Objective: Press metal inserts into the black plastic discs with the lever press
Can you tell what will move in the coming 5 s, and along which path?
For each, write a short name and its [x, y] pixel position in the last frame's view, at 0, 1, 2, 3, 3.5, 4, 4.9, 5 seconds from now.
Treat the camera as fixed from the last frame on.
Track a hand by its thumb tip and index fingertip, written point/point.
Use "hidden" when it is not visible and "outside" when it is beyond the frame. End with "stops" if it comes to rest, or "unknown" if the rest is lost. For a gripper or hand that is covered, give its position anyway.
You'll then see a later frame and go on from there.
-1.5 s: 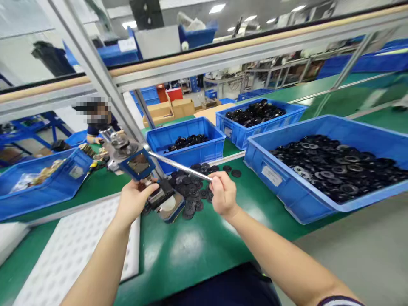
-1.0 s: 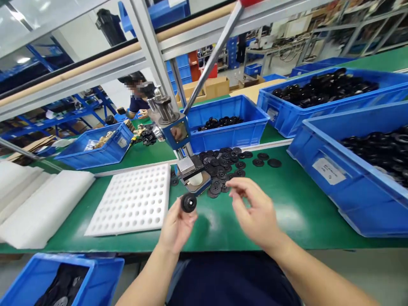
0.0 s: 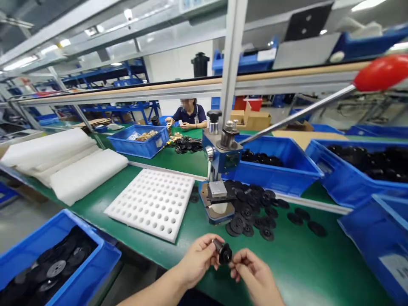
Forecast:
metal insert with white tip: hidden hidden hidden hidden hidden [226, 253] [226, 264] [227, 262]
left hand: [216, 239]/[223, 242] [218, 251]/[222, 248] unknown
right hand: [229, 256]/[232, 261] [262, 190]/[270, 181] [259, 235]/[258, 225] [249, 232]/[245, 217] [250, 229]/[245, 220] [243, 235]/[234, 228] [235, 264]/[229, 248] [234, 263]/[228, 248]

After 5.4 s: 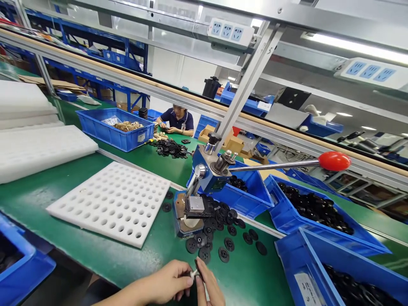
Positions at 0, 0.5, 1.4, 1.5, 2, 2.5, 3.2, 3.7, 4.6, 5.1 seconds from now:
metal insert with white tip: [193, 274] [189, 263] [182, 265] [182, 265] [173, 256] [177, 254] [179, 261] [178, 266] [177, 268] [176, 270]
black perforated plastic disc: [200, 269] [195, 265] [187, 267] [186, 263] [175, 255] [178, 253] [179, 261] [179, 266] [179, 268] [180, 270]
black plastic disc with hub: hidden hidden hidden hidden hidden hidden [224, 251] [213, 281] [182, 268] [181, 269]
left hand: [198, 282]/[189, 284] [192, 273]/[187, 276] [186, 270]/[184, 274] [185, 269]/[179, 274] [182, 261]/[178, 257] [184, 260]/[180, 255] [181, 265]/[180, 265] [181, 271]/[180, 270] [180, 269]/[185, 268] [179, 270]/[187, 269]
right hand: [197, 278]/[194, 261] [190, 282]/[194, 258] [184, 292]/[188, 254] [181, 291]/[187, 252] [209, 239]/[208, 226] [224, 224]/[226, 217] [226, 247]/[223, 238] [206, 279]/[212, 268] [179, 273]/[182, 255] [179, 276]/[184, 260]

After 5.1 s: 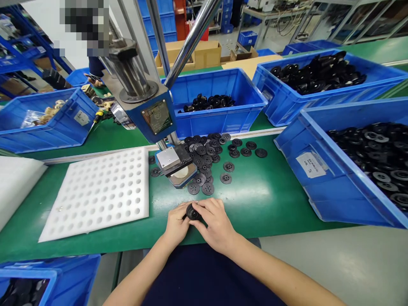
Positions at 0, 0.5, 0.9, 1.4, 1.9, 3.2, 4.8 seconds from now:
press lever with red knob: [191, 41] [191, 41] [191, 41] [191, 41] [191, 41] [252, 90] [223, 130]
metal insert with white tip: [191, 212] [187, 211] [187, 211] [187, 212] [164, 184] [167, 149] [168, 150]
black perforated plastic disc: [192, 212] [189, 211] [189, 210] [189, 212] [172, 181] hidden hidden
black plastic disc with hub: [193, 212] [190, 210] [189, 210] [190, 211] [177, 179] hidden hidden
left hand: [194, 211]/[200, 207] [192, 211]/[196, 207] [189, 211]/[195, 206] [192, 212]/[194, 213] [167, 192]/[163, 185] [175, 151]/[177, 149] [176, 152]/[175, 153]
right hand: [191, 219]/[190, 206] [187, 217]/[188, 203] [187, 215]/[187, 203] [185, 220]/[189, 203] [217, 203]/[214, 199] [288, 52]/[305, 71] [254, 138]/[253, 140]

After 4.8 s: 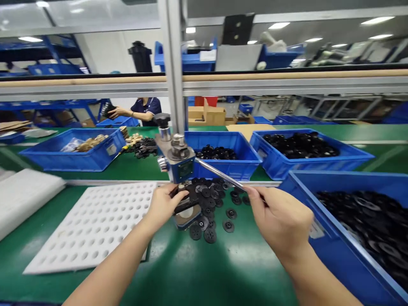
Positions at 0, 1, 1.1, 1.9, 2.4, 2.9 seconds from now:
press lever with red knob: [229, 179] [230, 182] [229, 183] [221, 185] [221, 192] [252, 116]
metal insert with white tip: [182, 187] [180, 186] [182, 188] [184, 188] [186, 188] [182, 246]
left hand: [188, 190]/[187, 191] [187, 190]/[186, 187] [187, 190]/[186, 187] [191, 190]/[187, 191] [193, 189]/[189, 190] [181, 234]/[185, 237]
right hand: [253, 191]/[253, 192] [243, 194]/[245, 201] [242, 196]/[244, 200] [244, 198]/[240, 198] [241, 199]/[238, 196] [241, 240]/[236, 220]

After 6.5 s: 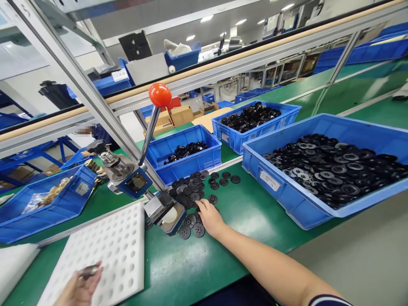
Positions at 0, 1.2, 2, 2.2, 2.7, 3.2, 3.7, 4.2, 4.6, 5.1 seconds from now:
metal insert with white tip: [89, 271] [189, 246] [179, 244] [180, 245] [179, 242] [182, 243] [180, 246] [185, 248] [187, 251] [187, 252]
black perforated plastic disc: hidden [190, 245] [180, 242] [181, 243] [180, 239] [183, 242] [180, 245] [186, 247] [187, 251] [186, 251]
black plastic disc with hub: hidden hidden hidden hidden [216, 187] [213, 230] [216, 229] [191, 244] [189, 250] [188, 251]
left hand: [82, 261]/[88, 266] [190, 250]/[191, 245] [185, 247]/[184, 242] [185, 247]/[184, 242] [186, 243]/[186, 241] [188, 245]/[188, 245] [186, 246]/[186, 245] [189, 248]/[191, 249] [189, 251]/[194, 247] [187, 253]/[193, 245]
right hand: [201, 211]/[194, 202] [195, 247]/[183, 239] [216, 206]/[212, 202] [214, 197]/[214, 192] [215, 186]/[213, 184] [210, 235]/[208, 230] [211, 236]/[214, 222] [190, 253]/[189, 237] [184, 258]/[184, 242] [184, 257]/[182, 242]

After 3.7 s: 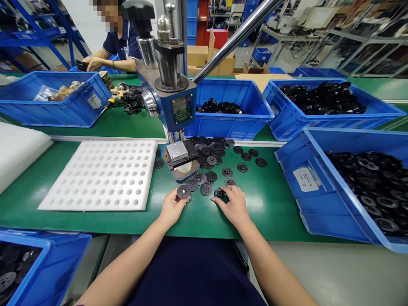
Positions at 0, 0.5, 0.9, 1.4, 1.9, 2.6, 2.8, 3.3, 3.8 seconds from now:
metal insert with white tip: [183, 193] [188, 196] [188, 200] [188, 200] [188, 196] [185, 202] [186, 202] [187, 199] [169, 141]
black perforated plastic disc: [184, 192] [188, 196] [189, 199] [189, 200] [189, 196] [187, 202] [187, 202] [195, 200] [176, 147]
black plastic disc with hub: [219, 194] [195, 196] [191, 199] [190, 200] [190, 195] [188, 202] [189, 201] [199, 200] [178, 150]
left hand: [189, 196]/[189, 194] [191, 198]/[193, 200] [190, 200]/[195, 199] [187, 200]/[195, 197] [189, 199]/[190, 201] [185, 204]/[192, 200] [185, 204]/[192, 199] [192, 204]/[189, 200] [177, 147]/[173, 141]
right hand: [212, 197]/[219, 188] [192, 202]/[195, 190] [187, 204]/[189, 192] [187, 204]/[189, 192] [186, 200]/[189, 189] [184, 206]/[185, 195] [184, 205]/[184, 194] [206, 193]/[199, 197] [213, 189]/[208, 190]

